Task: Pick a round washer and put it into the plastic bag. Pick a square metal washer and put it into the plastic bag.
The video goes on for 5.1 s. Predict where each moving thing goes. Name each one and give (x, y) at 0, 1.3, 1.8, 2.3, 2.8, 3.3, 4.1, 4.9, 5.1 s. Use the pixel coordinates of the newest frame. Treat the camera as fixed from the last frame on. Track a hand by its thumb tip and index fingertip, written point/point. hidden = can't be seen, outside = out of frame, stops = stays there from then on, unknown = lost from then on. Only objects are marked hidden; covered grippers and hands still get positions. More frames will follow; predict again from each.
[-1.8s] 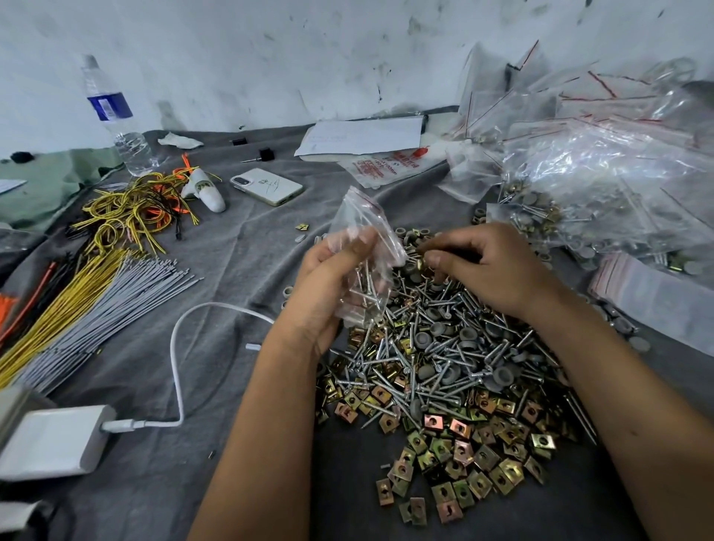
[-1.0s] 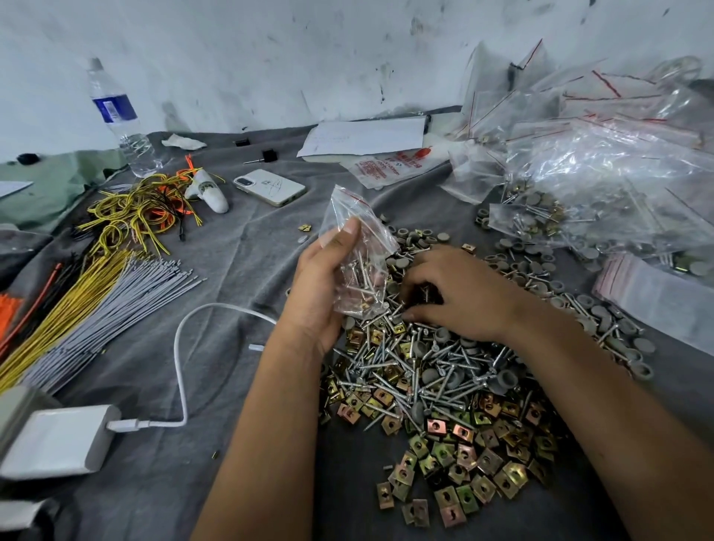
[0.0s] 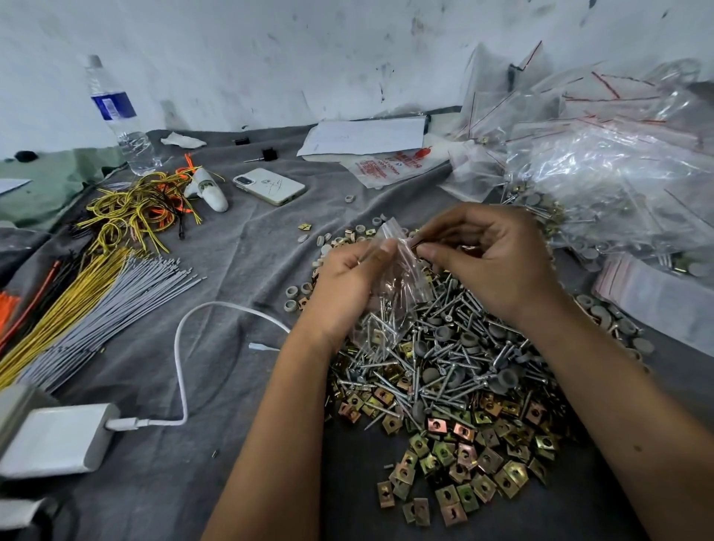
clear zip bag with screws and washers: (393, 281) (402, 284) (412, 293) (411, 295) (413, 289) (414, 289) (415, 292) (415, 290) (404, 291)
left hand: (391, 239)/(407, 266) (383, 242)/(389, 223) (386, 280)/(402, 278) (400, 275)/(411, 272) (390, 278)/(405, 272) (392, 278)/(406, 272) (393, 279)/(405, 273) (392, 277)/(406, 270) (393, 266)/(404, 253)
right hand: (418, 253)/(422, 235) (426, 277)/(431, 273) (425, 263)/(429, 260) (416, 279)/(420, 256) (454, 231)/(452, 216) (454, 262)/(452, 249) (435, 251)/(434, 238) (479, 250)/(456, 244) (472, 257)/(461, 254)

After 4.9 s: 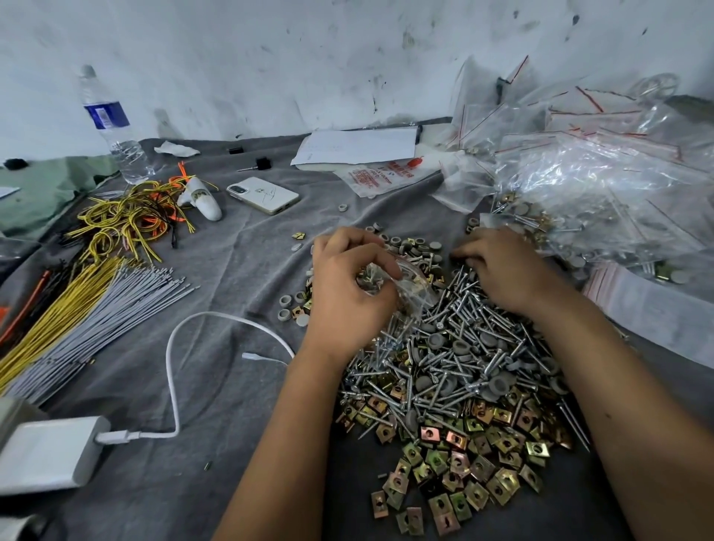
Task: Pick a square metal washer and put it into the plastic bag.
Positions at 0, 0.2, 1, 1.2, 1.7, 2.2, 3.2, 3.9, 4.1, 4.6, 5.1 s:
clear zip bag with screws and washers: (407, 299) (397, 299) (387, 301) (387, 300) (387, 299) (403, 301) (391, 300) (400, 302) (400, 303) (383, 297) (386, 297)
left hand: (385, 286)/(398, 279) (386, 275)/(396, 262) (367, 274)/(379, 270) (366, 272)/(376, 272) (368, 272)/(379, 270) (386, 283)/(403, 274) (373, 270)/(389, 269) (385, 279)/(402, 275) (394, 276)/(409, 271) (370, 266)/(389, 254) (375, 267)/(393, 257)
right hand: (470, 259)/(447, 252) (463, 266)/(452, 262) (461, 256)/(461, 254) (440, 252)/(443, 246) (420, 242)/(419, 240) (416, 271)/(415, 257) (441, 280)/(433, 265) (432, 250)/(438, 229) (409, 270)/(409, 249) (422, 295)/(426, 279) (426, 294)/(423, 282)

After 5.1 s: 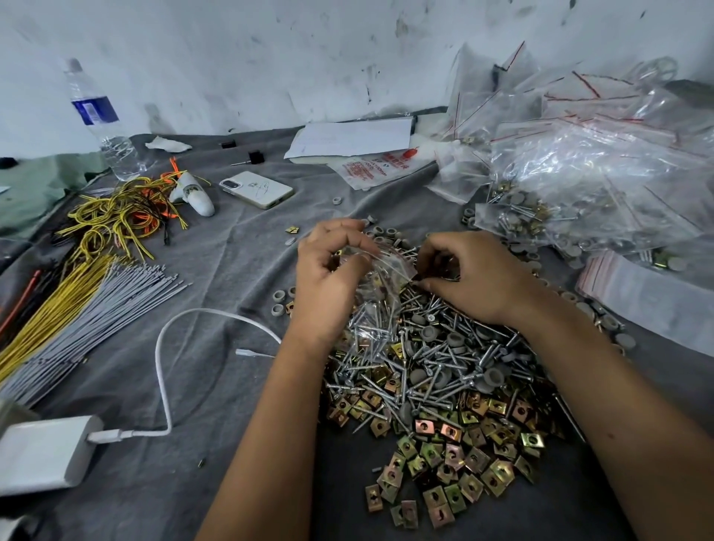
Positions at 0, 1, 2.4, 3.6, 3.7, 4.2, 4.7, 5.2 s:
clear zip bag with screws and washers: (379, 290) (395, 290) (388, 298) stops
left hand: (367, 259)/(385, 249) (384, 265)/(397, 259) (393, 267)/(406, 256) (368, 268)/(385, 258) (371, 269)/(386, 260) (373, 265)/(391, 257) (368, 263)/(383, 255) (372, 265)/(389, 258)
right hand: (420, 286)/(417, 274) (417, 259)/(415, 235) (410, 263)/(417, 252) (424, 260)/(417, 250) (425, 248)/(420, 235) (421, 257)/(414, 243) (414, 331)/(417, 314) (420, 258)/(415, 245)

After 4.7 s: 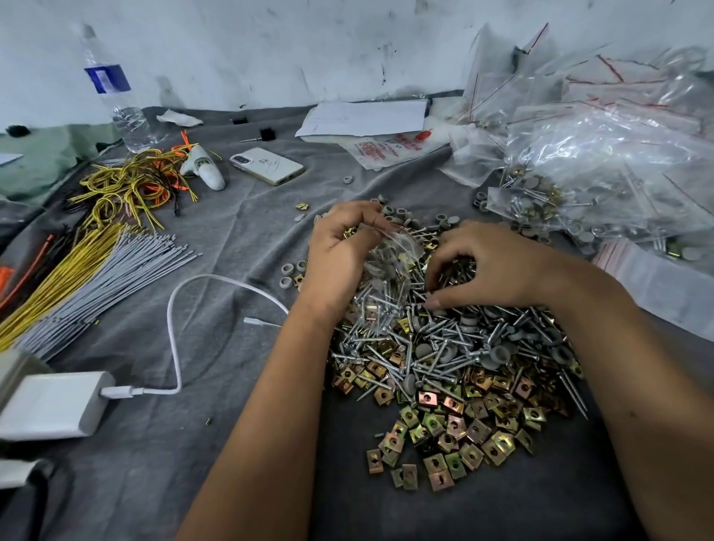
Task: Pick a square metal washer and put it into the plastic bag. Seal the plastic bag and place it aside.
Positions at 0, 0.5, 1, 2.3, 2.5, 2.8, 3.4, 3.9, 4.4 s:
clear zip bag with screws and washers: (388, 268) (392, 271) (394, 269) (424, 228) (427, 256) (423, 263) (422, 278) (428, 287) (422, 282)
left hand: (379, 237)/(395, 230) (382, 240)/(400, 233) (384, 238)/(400, 231) (430, 259)/(422, 236) (426, 251)/(417, 237) (378, 209)/(403, 228) (410, 231)/(400, 228) (413, 241)/(408, 236) (411, 241)/(403, 240)
right hand: (421, 307)/(425, 291) (431, 234)/(427, 221) (412, 227)/(407, 245) (452, 150)/(454, 138) (450, 180)/(451, 176) (448, 200)/(453, 184) (419, 228)/(426, 207) (421, 236)/(431, 213) (427, 231)/(437, 217)

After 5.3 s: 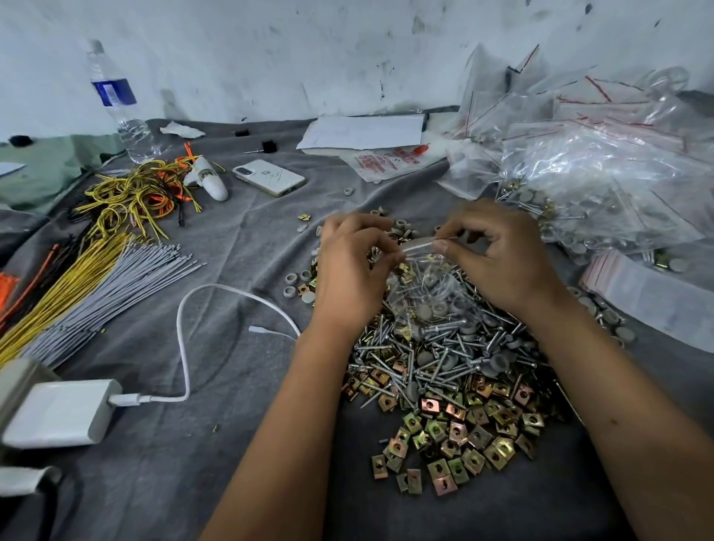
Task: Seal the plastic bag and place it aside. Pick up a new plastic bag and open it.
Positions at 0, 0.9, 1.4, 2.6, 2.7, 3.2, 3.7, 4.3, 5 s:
clear zip bag with screws and washers: (424, 288) (433, 294) (434, 290) (638, 210) stops
empty clear zip bag: (652, 296) (652, 296) (652, 296) (697, 254) (703, 255) outside outside outside (450, 171)
left hand: (399, 253)/(395, 254) (415, 260)/(411, 259) (407, 259)/(405, 260) (581, 252)/(580, 258) (584, 257)/(582, 264) (587, 260)/(589, 258) (662, 296)/(675, 291) (668, 189)/outside (392, 210)/(376, 204)
right hand: (436, 247)/(438, 241) (432, 253)/(432, 247) (434, 244)/(433, 238) (579, 298)/(619, 293) (600, 289)/(631, 298) (675, 252)/(709, 302) outside outside (442, 194)/(440, 201)

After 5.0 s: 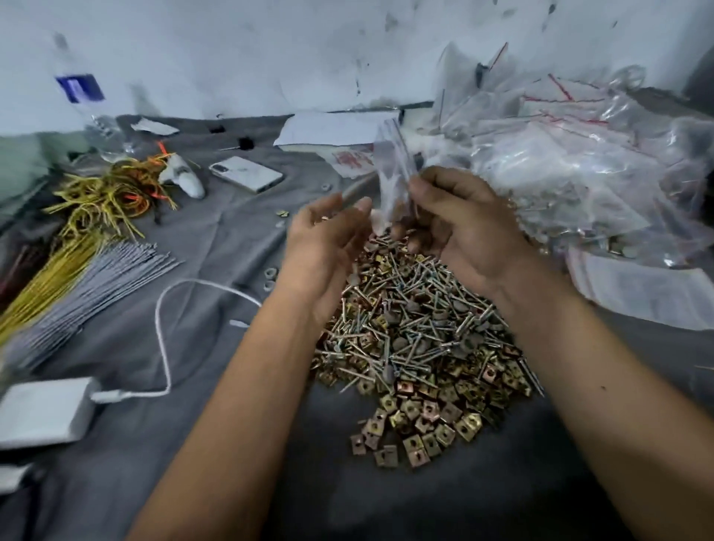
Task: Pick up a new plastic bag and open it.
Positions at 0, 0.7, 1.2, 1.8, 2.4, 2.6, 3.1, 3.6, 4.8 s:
empty clear zip bag: (393, 173) (368, 228) (373, 224) (365, 223) (368, 221) (361, 223) (358, 225) (370, 225) (387, 216)
left hand: (363, 206)/(349, 200) (365, 231)/(370, 246) (371, 236)/(379, 247) (388, 246)/(389, 247) (381, 237)/(388, 249) (374, 237)/(383, 248) (381, 244)/(387, 249) (385, 242)/(384, 254) (380, 238)/(381, 251)
right hand: (408, 190)/(405, 197) (376, 258)/(390, 262) (375, 262)/(387, 263) (391, 237)/(385, 232) (382, 243)/(386, 244) (375, 250)/(386, 254) (378, 234)/(386, 253) (388, 234)/(394, 251) (391, 224)/(390, 237)

